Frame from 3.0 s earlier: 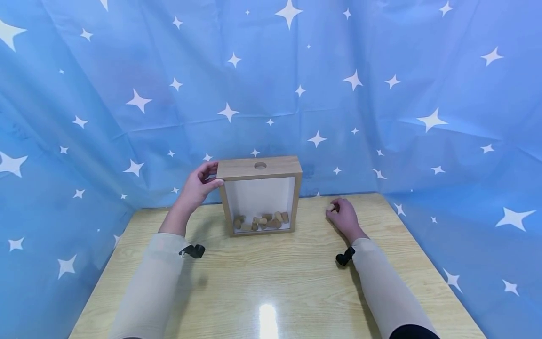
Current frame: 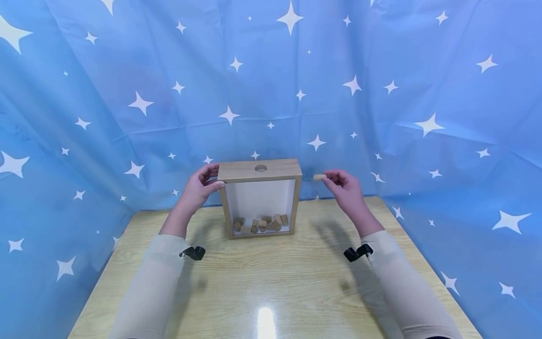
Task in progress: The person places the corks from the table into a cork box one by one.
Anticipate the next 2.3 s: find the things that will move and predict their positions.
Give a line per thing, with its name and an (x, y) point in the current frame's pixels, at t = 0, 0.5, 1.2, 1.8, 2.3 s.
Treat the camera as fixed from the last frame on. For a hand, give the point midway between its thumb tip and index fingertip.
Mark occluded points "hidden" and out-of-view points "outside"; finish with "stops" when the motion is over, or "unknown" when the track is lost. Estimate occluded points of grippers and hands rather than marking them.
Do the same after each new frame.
light tan wine cork: (319, 177) (312, 163) (285, 158) (265, 164) (263, 167)
right hand: (329, 177) (324, 163) (296, 157) (276, 164) (271, 166)

